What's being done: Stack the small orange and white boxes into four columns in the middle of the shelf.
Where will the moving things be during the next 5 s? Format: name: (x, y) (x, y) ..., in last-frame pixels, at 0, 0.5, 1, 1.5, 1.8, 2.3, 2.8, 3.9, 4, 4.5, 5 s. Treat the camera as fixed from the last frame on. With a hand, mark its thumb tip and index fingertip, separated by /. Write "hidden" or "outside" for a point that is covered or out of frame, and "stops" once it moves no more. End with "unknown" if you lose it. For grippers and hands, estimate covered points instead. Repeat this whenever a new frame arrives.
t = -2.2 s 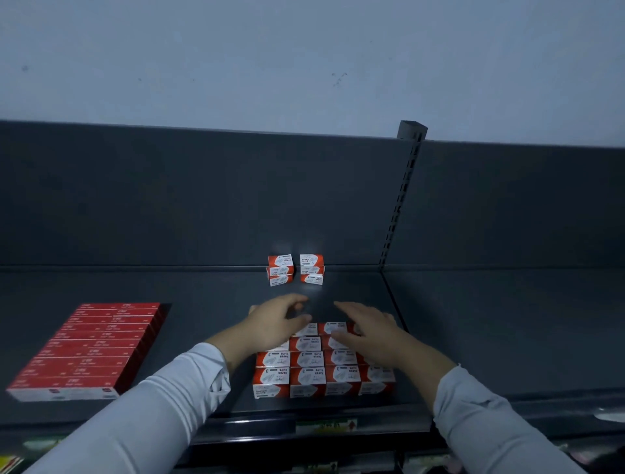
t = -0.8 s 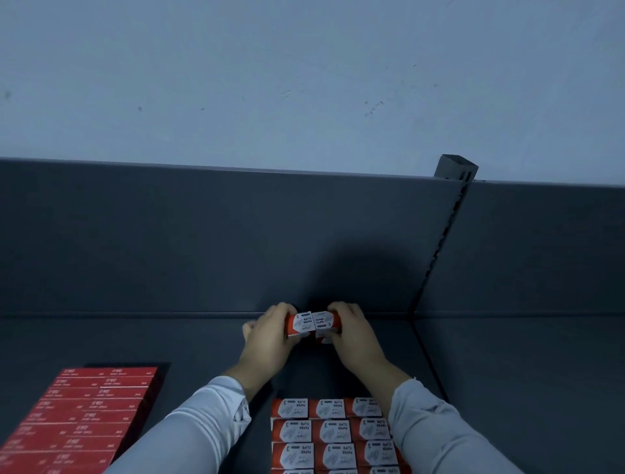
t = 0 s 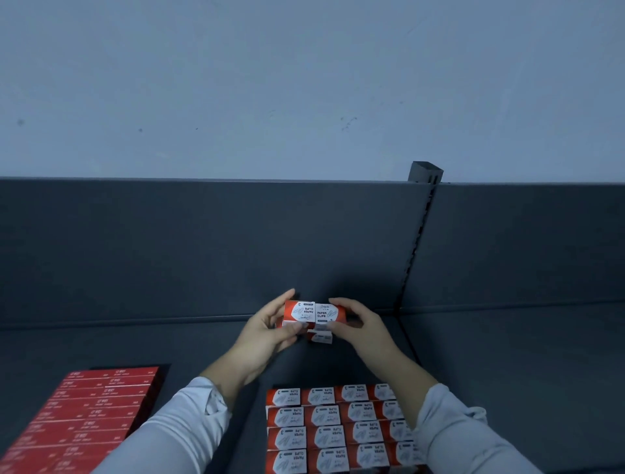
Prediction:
small orange and white box: (300, 313) (308, 312) (307, 334) (307, 354) (299, 352) (288, 348) (284, 363) (283, 380) stops
small orange and white box: (330, 314) (346, 322) (360, 333) (346, 342) (339, 342) (325, 348) (316, 361) (315, 379) stops
small orange and white box: (290, 331) (290, 331) (290, 331) (290, 331) (290, 331) (290, 331) (290, 331) (287, 323) (286, 323) (293, 327) (300, 316)
small orange and white box: (321, 337) (321, 337) (321, 337) (321, 337) (321, 337) (321, 337) (321, 337) (319, 329) (320, 330) (318, 334) (328, 323)
left hand: (301, 329)/(297, 294) (309, 329)/(309, 292) (299, 329)/(312, 308) (301, 335)/(303, 353) (296, 330)/(303, 347) (284, 334)/(292, 334) (283, 361)/(284, 355) (285, 332)/(283, 316) (289, 333)/(284, 318) (300, 337)/(282, 332) (309, 334)/(304, 318)
right hand: (327, 326)/(328, 301) (345, 337)/(353, 307) (358, 349)/(366, 317) (359, 340)/(353, 327) (348, 340)/(346, 327) (330, 345)/(335, 331) (311, 365)/(306, 345) (324, 342)/(321, 318) (323, 350)/(322, 321) (315, 348)/(328, 337) (325, 324)/(329, 317)

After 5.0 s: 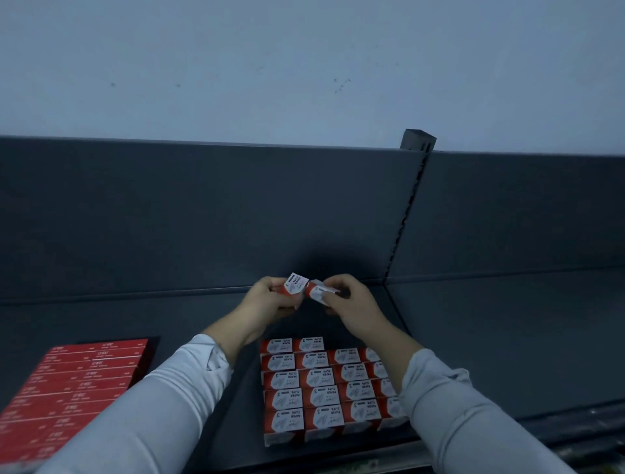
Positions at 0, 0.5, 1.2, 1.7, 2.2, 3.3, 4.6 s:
small orange and white box: (292, 285) (311, 290) (343, 287) (337, 291) (348, 286) (346, 335) (341, 335)
small orange and white box: (320, 291) (346, 292) (387, 286) (381, 289) (387, 283) (370, 334) (370, 332)
left hand: (301, 302)/(296, 288) (317, 276)/(318, 269) (343, 302)/(328, 261) (341, 309)/(324, 274) (350, 301)/(338, 267) (349, 334)/(351, 330) (283, 349)/(273, 334)
right hand: (317, 292)/(322, 285) (352, 294)/(344, 287) (392, 284)/(386, 267) (389, 289)/(384, 269) (392, 283)/(388, 262) (370, 337)/(357, 326) (379, 349)/(379, 328)

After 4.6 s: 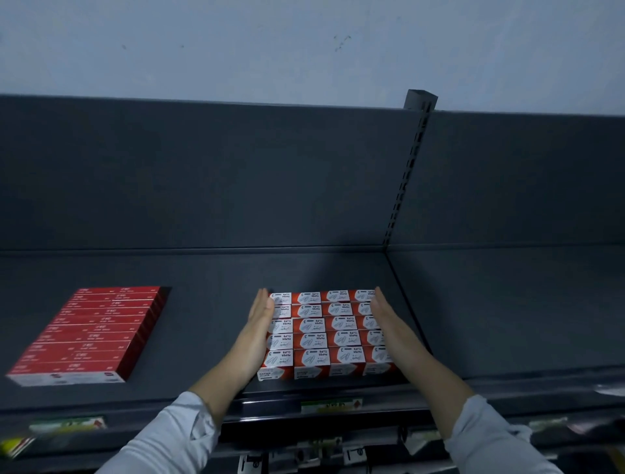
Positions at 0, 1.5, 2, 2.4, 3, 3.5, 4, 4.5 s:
left hand: (276, 294)/(271, 286) (329, 371)/(314, 278) (333, 359)/(315, 278) (243, 274)/(260, 272) (264, 278)/(273, 276) (336, 365)/(337, 299) (336, 361)/(334, 298) (300, 320)/(294, 282)
right hand: (368, 301)/(372, 286) (326, 364)/(323, 290) (327, 357)/(324, 286) (394, 283)/(378, 278) (373, 284)/(356, 290) (329, 287)/(330, 268) (336, 287)/(328, 278) (339, 317)/(337, 286)

